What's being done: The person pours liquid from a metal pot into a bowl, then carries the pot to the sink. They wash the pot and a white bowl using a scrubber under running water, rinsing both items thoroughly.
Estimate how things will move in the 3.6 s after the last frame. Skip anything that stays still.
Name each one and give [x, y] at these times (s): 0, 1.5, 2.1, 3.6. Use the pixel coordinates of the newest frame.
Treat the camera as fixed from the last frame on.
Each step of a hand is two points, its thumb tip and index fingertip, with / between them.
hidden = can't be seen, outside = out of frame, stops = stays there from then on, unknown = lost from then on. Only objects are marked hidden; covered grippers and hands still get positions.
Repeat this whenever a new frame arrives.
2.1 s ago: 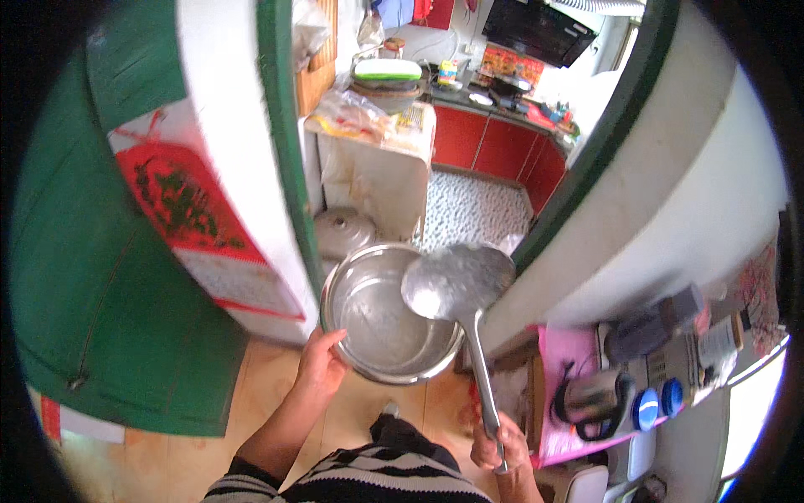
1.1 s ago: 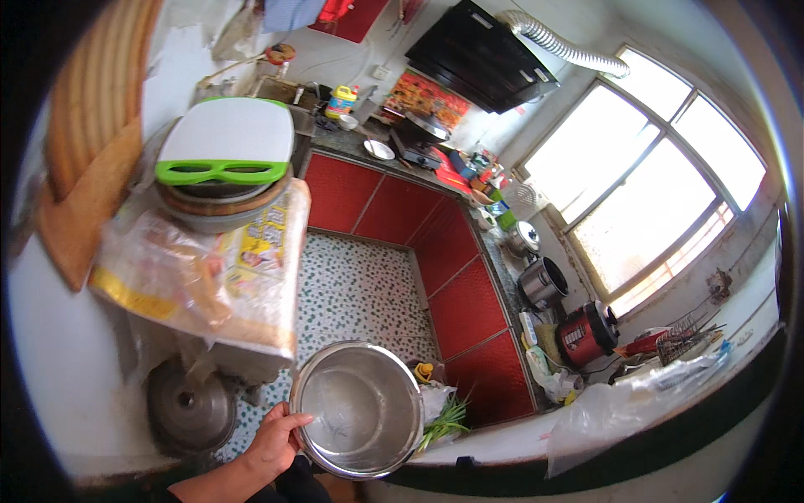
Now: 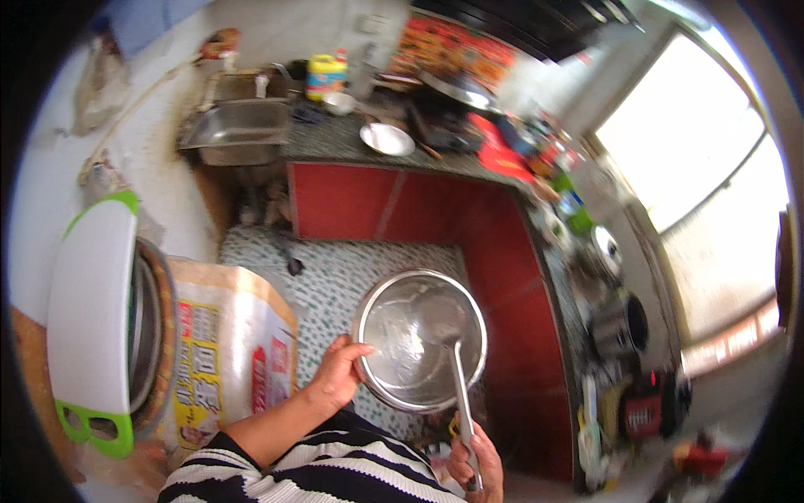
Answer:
steel pot: [418, 341] [237, 126] [247, 144] [274, 113]
metal ladle: [452, 358] [258, 131] stops
wooden chopsticks: [373, 136] [373, 136] [373, 136] [503, 220]
left hand: [371, 344]/[367, 339] [214, 130]/[213, 131] [228, 140]/[223, 145] [386, 165]/[387, 168]
right hand: [477, 437]/[461, 418] [370, 131]/[365, 133] [364, 131]/[360, 134] [487, 224]/[488, 225]

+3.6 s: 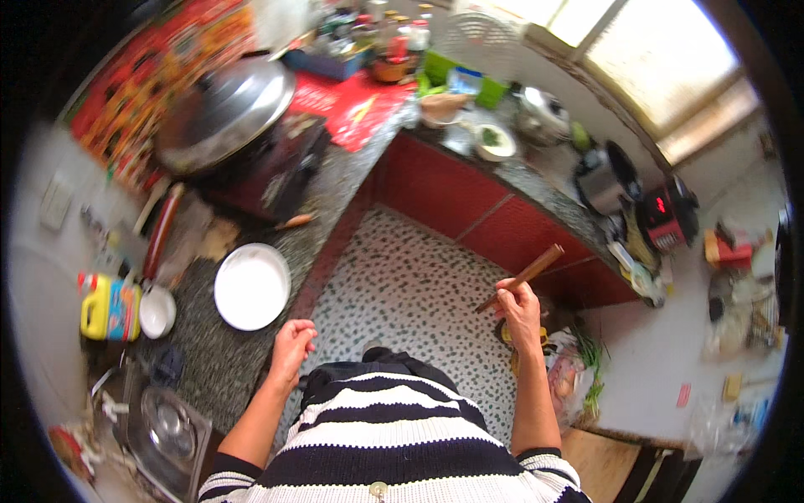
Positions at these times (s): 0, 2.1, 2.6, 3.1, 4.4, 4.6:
shallow white dish: [251, 287] [251, 287] [256, 286] [296, 368] [155, 424] [155, 425]
left hand: [314, 331]/[314, 326] [362, 299]/[363, 301] [261, 319]/[262, 317] [299, 413]/[297, 409] [174, 442]/[176, 443] [174, 440]/[176, 441]

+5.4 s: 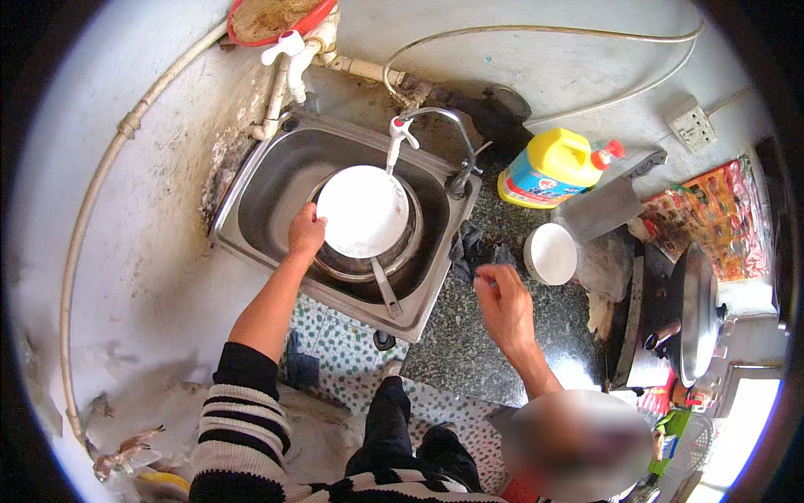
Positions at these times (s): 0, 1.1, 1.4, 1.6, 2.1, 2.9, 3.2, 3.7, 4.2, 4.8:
shallow white dish: [362, 211] [316, 205] [270, 202] [354, 298] [537, 479] hidden hidden hidden hidden hidden
red cabinet door: hidden [562, 438] [562, 438] [575, 437] [590, 441] [588, 443] [574, 437] [575, 411] hidden hidden
white tap handle with red cap: [401, 128] [401, 128] [401, 128] [401, 128] [401, 128] [401, 128] [401, 128] [401, 128] [382, 130] [400, 130]
left hand: [326, 218]/[322, 214] [254, 192]/[258, 176] [207, 228]/[204, 223] [281, 340]/[281, 324] [502, 465]/[502, 461] [554, 355]/[552, 356] [556, 417]/[554, 421] [432, 296]/[431, 285] [371, 138]/[365, 132] [314, 231]/[312, 223]
right hand: [485, 281]/[487, 273] [486, 405]/[486, 399] [523, 443]/[521, 441] [550, 457]/[562, 448] [562, 478]/[573, 477] [571, 488]/[577, 487] [558, 476]/[566, 475] [562, 409]/[558, 417] [519, 439]/[519, 441] [520, 417]/[521, 413]

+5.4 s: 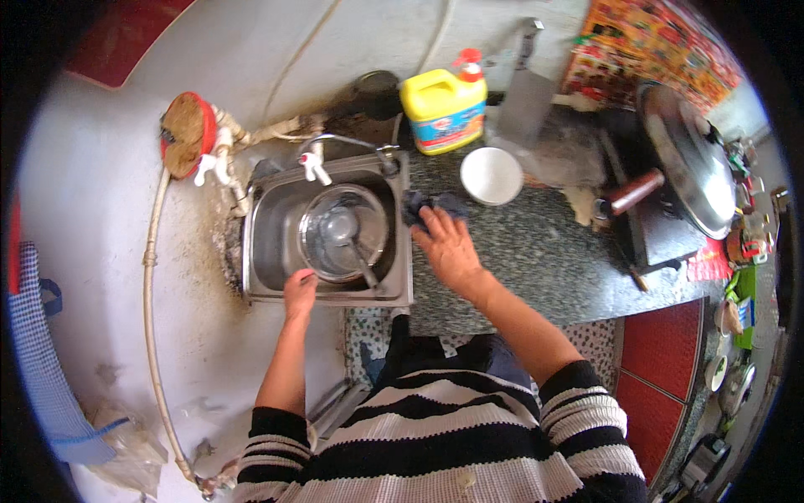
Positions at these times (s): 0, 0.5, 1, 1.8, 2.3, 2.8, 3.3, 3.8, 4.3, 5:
steel pot: [344, 233] [336, 232] [326, 233] [301, 232] [261, 233] [271, 238] [270, 238] [268, 239] [274, 240] [277, 232]
metal ladle: [353, 246] [353, 246] [341, 253] [338, 224] [358, 242] [375, 260] stops
dark grey dishcloth: [433, 207] [470, 223] stops
steel wool and loofah scrubber: [181, 119] [181, 119] [181, 119] [181, 119] [181, 119] [181, 119] [177, 126] [167, 105] [172, 101] [281, 174]
left hand: [314, 278]/[310, 271] [310, 253]/[311, 254] [295, 241]/[302, 240] [280, 249]/[287, 250] [247, 245]/[248, 252] [261, 247]/[260, 256] [263, 252]/[262, 258] [262, 251]/[263, 257] [265, 251]/[266, 258] [267, 243]/[265, 249]
right hand: [435, 247]/[417, 227] [412, 265]/[410, 252] [364, 283]/[367, 273] [381, 274]/[376, 251] [386, 277]/[389, 265] [196, 131]/[187, 125] [173, 127]/[169, 121] [159, 84]/[161, 78] [168, 66]/[167, 63] [310, 154]/[309, 149]

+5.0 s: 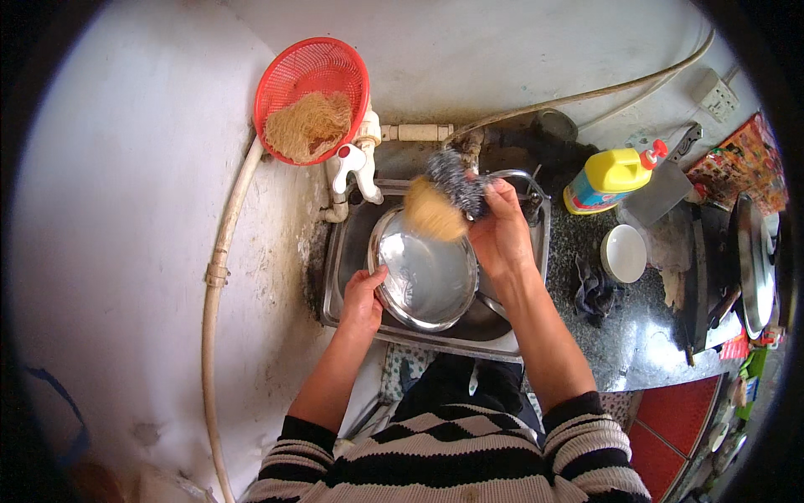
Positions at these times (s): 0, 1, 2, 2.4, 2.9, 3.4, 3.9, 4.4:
steel pot: [423, 270] [441, 258] [440, 268] [435, 262] [429, 262] [418, 257] [436, 260] [443, 268]
steel wool and loofah scrubber: [445, 199] [413, 290] [398, 249] [394, 274] [458, 239] [442, 292] [451, 238] [395, 249]
left hand: [383, 270]/[376, 276] [399, 265]/[392, 272] [382, 276]/[386, 281] [383, 271]/[388, 273] [383, 264]/[380, 273] [368, 262]/[369, 272] [391, 260]/[386, 269] [393, 270]/[391, 282]
right hand: [491, 187]/[492, 180] [404, 291]/[410, 272] [405, 240]/[415, 233] [392, 269]/[388, 257] [460, 266]/[449, 255] [457, 310]/[450, 291] [440, 260]/[435, 256] [396, 245]/[403, 241]

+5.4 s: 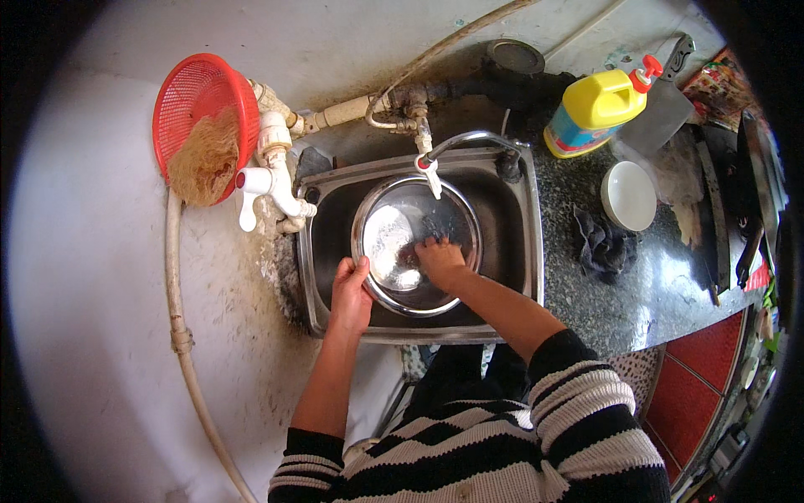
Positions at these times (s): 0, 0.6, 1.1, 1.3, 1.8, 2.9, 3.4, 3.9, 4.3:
steel wool and loofah scrubber: [421, 255] [417, 255] [410, 254] [382, 251] [383, 255] [382, 271] [375, 270] [396, 294] [374, 234]
right hand: [426, 262]/[423, 252] [417, 265]/[415, 255] [411, 263]/[408, 250] [373, 270]/[370, 259] [376, 267]/[373, 253] [366, 254]/[368, 257] [366, 267]/[362, 262] [388, 288]/[387, 277] [378, 222]/[380, 219]

